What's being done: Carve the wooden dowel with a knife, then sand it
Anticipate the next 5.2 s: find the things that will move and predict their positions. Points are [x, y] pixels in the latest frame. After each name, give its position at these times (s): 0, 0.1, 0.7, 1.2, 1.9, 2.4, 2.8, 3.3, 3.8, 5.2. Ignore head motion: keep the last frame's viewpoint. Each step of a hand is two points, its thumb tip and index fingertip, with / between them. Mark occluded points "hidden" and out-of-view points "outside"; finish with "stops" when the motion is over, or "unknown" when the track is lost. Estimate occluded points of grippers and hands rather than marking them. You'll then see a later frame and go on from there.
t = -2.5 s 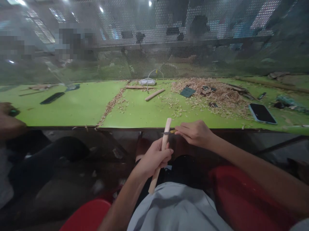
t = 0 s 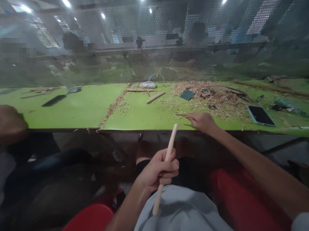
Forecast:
small yellow-handled knife: [185, 116] [189, 114] [176, 136] [178, 133] [184, 121] [176, 134] [188, 119] [173, 144] [182, 125] [175, 139]
right hand: [187, 115]/[185, 117] [188, 116]/[185, 116] [179, 136]/[176, 134] [180, 134]/[179, 132] [188, 122]/[183, 121] [179, 136]/[177, 134] [190, 120]/[187, 122] [176, 144]/[174, 143] [184, 125]/[182, 126] [177, 140]/[177, 138]

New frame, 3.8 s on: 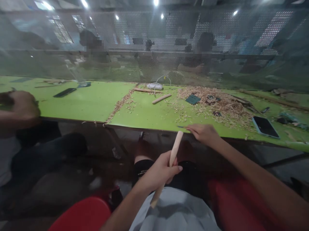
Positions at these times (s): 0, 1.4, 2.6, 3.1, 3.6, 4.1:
long pale wooden dowel: [168, 168] [166, 167] [156, 167] [160, 161] [161, 161] [165, 158]
small yellow-handled knife: [186, 128] [179, 141] [182, 112] [172, 137] [175, 129] [175, 139]
left hand: [186, 165]/[173, 162] [183, 161]/[171, 157] [173, 165]/[163, 163] [177, 156]/[167, 154] [175, 158]/[168, 158] [179, 152]/[173, 153]
right hand: [189, 128]/[186, 129] [181, 141]/[180, 140] [183, 112]/[183, 112] [175, 137]/[174, 136] [183, 124]/[183, 126] [179, 140]/[178, 139]

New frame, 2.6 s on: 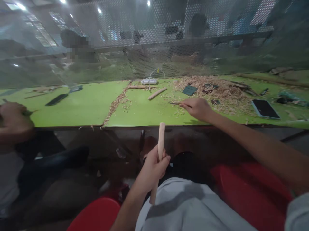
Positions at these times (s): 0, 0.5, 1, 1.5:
long pale wooden dowel: [158, 163] [162, 157] [163, 156] [166, 154]
small yellow-handled knife: [179, 104] [172, 131] [174, 122] [175, 132]
left hand: [175, 159]/[165, 159] [178, 150]/[168, 149] [177, 152]/[170, 153] [180, 145]/[174, 147]
right hand: [180, 104]/[181, 104] [174, 131]/[173, 130] [181, 117]/[182, 119] [179, 133]/[177, 133]

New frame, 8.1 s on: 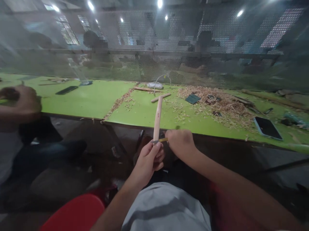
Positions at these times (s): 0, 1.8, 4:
long pale wooden dowel: [156, 130] [155, 137] [164, 126]
small yellow-handled knife: [164, 139] hidden [184, 100]
left hand: [165, 142]/[160, 149] [162, 142]/[153, 149] [171, 129]/[168, 136]

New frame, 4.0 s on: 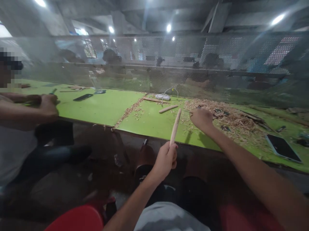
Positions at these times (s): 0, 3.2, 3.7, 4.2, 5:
long pale wooden dowel: [173, 138] [170, 134] [162, 133] [163, 136] [166, 137]
small yellow-handled knife: [191, 113] [176, 127] [168, 126] [181, 108] [171, 132]
left hand: [180, 142]/[176, 148] [177, 137]/[172, 144] [169, 135]/[165, 141] [169, 142]/[167, 148] [173, 141]/[166, 148]
right hand: [193, 115]/[191, 118] [179, 125]/[178, 128] [170, 123]/[169, 125] [184, 108]/[184, 110] [173, 127]/[172, 129]

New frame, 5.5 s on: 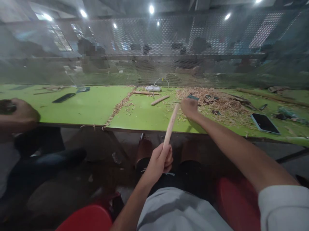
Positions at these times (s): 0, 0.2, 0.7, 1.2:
small yellow-handled knife: [181, 103] [181, 104] [168, 130] [177, 113]
left hand: [171, 143]/[169, 151] [170, 139]/[167, 147] [168, 134]/[166, 145] [170, 141]/[167, 152]
right hand: [183, 103]/[184, 104] [181, 106]/[181, 108] [171, 124]/[170, 126] [179, 112]/[179, 114]

